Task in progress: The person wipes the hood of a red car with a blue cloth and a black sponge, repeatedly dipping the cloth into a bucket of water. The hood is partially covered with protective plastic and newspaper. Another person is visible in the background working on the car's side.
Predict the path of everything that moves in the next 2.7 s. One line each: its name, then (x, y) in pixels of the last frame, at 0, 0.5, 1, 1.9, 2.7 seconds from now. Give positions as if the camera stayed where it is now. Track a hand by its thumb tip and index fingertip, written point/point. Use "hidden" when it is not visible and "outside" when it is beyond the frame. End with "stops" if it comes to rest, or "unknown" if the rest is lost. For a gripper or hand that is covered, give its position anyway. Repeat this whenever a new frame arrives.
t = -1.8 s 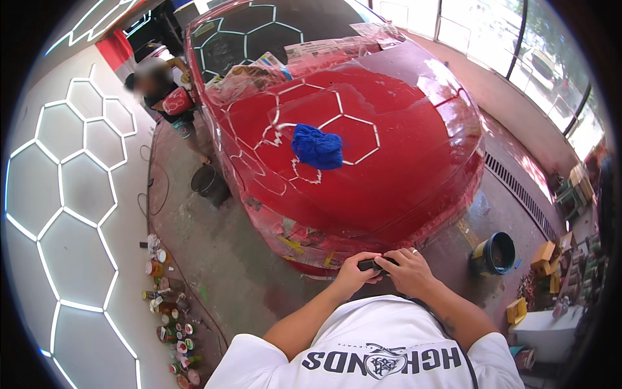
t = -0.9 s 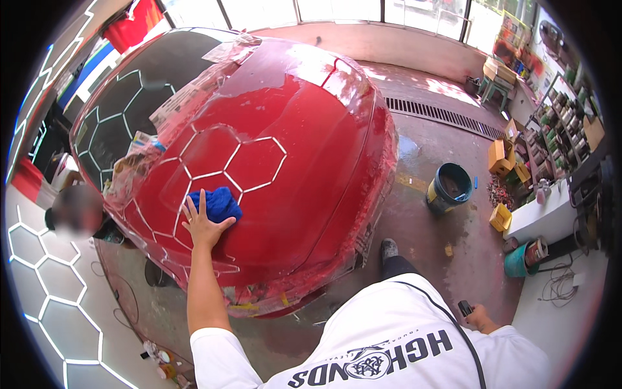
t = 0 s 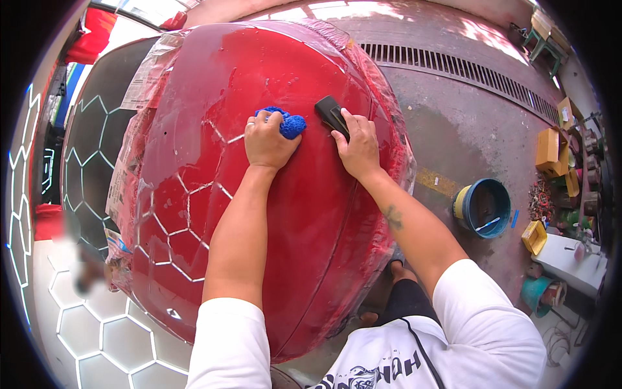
blue cloth: (281, 123) (233, 141) (236, 138) (231, 142) (228, 148)
black sponge block: (333, 117) (322, 88) (334, 72) (341, 87) (341, 115)
left hand: (295, 133)/(280, 122) (253, 149)/(236, 135) (256, 147)/(237, 132) (252, 152)/(234, 139) (245, 161)/(228, 146)
right hand: (336, 135)/(346, 111) (330, 105)/(334, 82) (341, 86)/(344, 68) (349, 103)/(352, 83) (348, 133)/(354, 109)

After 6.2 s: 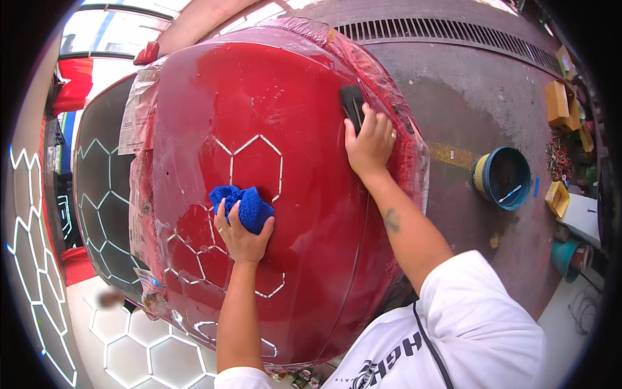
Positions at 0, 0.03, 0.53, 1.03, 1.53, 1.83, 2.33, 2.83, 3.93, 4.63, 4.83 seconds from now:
blue cloth: (242, 206) (240, 210) (241, 209) (240, 209) (241, 205) (243, 196) (246, 188) (249, 173) (243, 187) (246, 187) (293, 213)
black sponge block: (354, 107) (346, 137) (341, 166) (331, 149) (308, 173) (308, 204) (313, 195) (329, 88) (343, 124) (407, 170) (504, 206)
left hand: (268, 221)/(236, 203) (267, 223)/(235, 205) (268, 223)/(237, 205) (268, 220)/(236, 203) (268, 217)/(236, 201) (268, 203)/(235, 190) (269, 187)/(244, 183) (267, 174)/(248, 170) (260, 190)/(240, 186) (274, 185)/(248, 173) (332, 225)/(306, 209)
right hand: (347, 129)/(363, 111) (343, 146)/(359, 125) (352, 182)/(353, 157) (347, 163)/(342, 138) (326, 187)/(317, 164) (321, 220)/(319, 200) (319, 211)/(328, 193) (332, 103)/(343, 84) (353, 143)/(355, 117) (411, 190)/(422, 166) (501, 216)/(508, 203)

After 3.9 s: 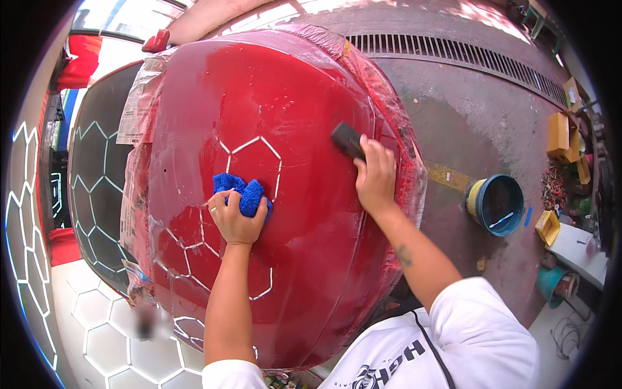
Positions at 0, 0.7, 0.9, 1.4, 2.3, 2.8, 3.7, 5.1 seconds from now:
blue cloth: (242, 194) (246, 194) (290, 226) (274, 340) (281, 334) (301, 311) (336, 92) (430, 192)
black sponge block: (349, 142) (407, 195) (495, 233) hidden hidden (498, 229) (483, 144) (545, 236)
left hand: (260, 199)/(239, 193) (273, 195)/(249, 181) (327, 241)/(303, 223) (302, 341)/(276, 339) (311, 335)/(288, 335) (329, 310)/(312, 308) (364, 103)/(352, 96) (438, 192)/(428, 179)
right hand: (357, 161)/(362, 137) (408, 214)/(422, 192) (491, 243)/(500, 230) (486, 299)/(495, 293) (484, 249)/(491, 247) (512, 224)/(501, 227) (492, 149)/(485, 139) (545, 236)/(547, 232)

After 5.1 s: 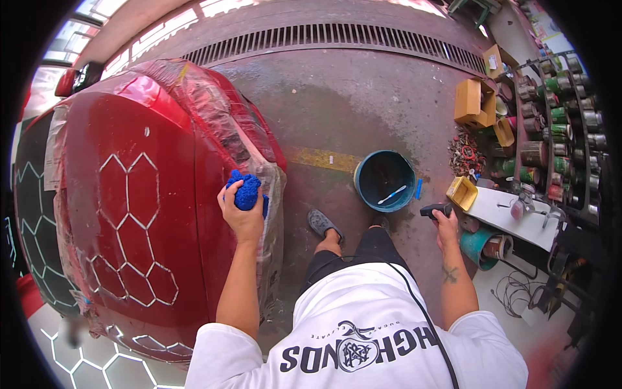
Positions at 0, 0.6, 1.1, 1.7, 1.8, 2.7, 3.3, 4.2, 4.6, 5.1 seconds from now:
blue cloth: (247, 192) (370, 184) (379, 180) (261, 174) (215, 183) (135, 170) (136, 166) (135, 173) (134, 172) (136, 166)
black sponge block: (435, 210) (389, 184) (393, 191) (470, 217) (468, 224) (198, 142) (182, 117) (191, 131) (184, 141) (166, 102)
left hand: (258, 190)/(241, 182) (372, 196)/(371, 178) (386, 190)/(373, 182) (237, 164)/(254, 153) (186, 175)/(204, 162) (153, 179)/(130, 164) (155, 174)/(131, 158) (154, 183)/(131, 166) (153, 180)/(130, 165) (156, 174)/(132, 157)
right hand: (435, 210)/(439, 205) (385, 188)/(393, 180) (395, 181)/(393, 187) (470, 206)/(466, 211) (471, 211)/(465, 214) (192, 149)/(207, 132) (179, 122)/(185, 102) (188, 136)/(188, 117) (182, 138)/(175, 122) (167, 108)/(161, 92)

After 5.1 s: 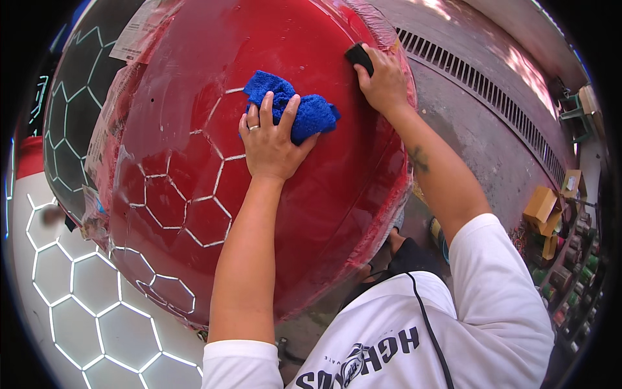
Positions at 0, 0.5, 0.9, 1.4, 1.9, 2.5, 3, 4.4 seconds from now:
blue cloth: (292, 107) (284, 111) (281, 114) (281, 111) (221, 184) stops
black sponge block: (361, 59) (355, 72) (359, 81) (348, 124) (326, 177) (370, 137) (365, 124) (442, 191)
left hand: (312, 132)/(296, 94) (304, 137)/(287, 101) (301, 139)/(284, 102) (301, 136)/(283, 100) (234, 200)/(212, 179) (238, 206)/(213, 185) (238, 204)/(213, 183) (248, 203)/(216, 183)
right hand: (357, 67)/(363, 45) (353, 81)/(358, 59) (356, 90)/(361, 68) (340, 135)/(356, 114) (316, 185)/(339, 169) (360, 141)/(383, 134) (360, 131)/(377, 117) (436, 196)/(452, 181)

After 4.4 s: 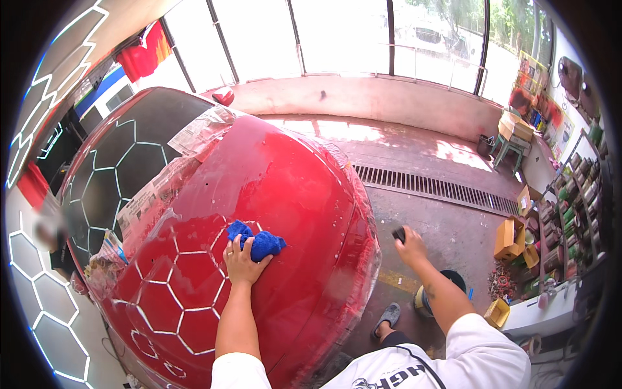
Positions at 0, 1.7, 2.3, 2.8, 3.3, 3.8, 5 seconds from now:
blue cloth: (256, 241) (186, 355) (178, 369) (178, 369) (178, 369) (178, 369) (182, 355)
black sponge block: (400, 235) (440, 290) (416, 281) (418, 298) (418, 298) (429, 301) (432, 303)
left hand: (270, 257)/(251, 238) (202, 352)/(177, 357) (186, 358)/(177, 362) (234, 382)/(216, 380) (218, 372)/(203, 376) (224, 370)/(216, 373) (201, 355)/(171, 347)
right hand: (397, 239)/(405, 227) (436, 296)/(440, 287) (413, 288)/(414, 274) (412, 303)/(410, 297) (416, 303)/(418, 290) (426, 306)/(430, 297) (428, 308)/(432, 299)

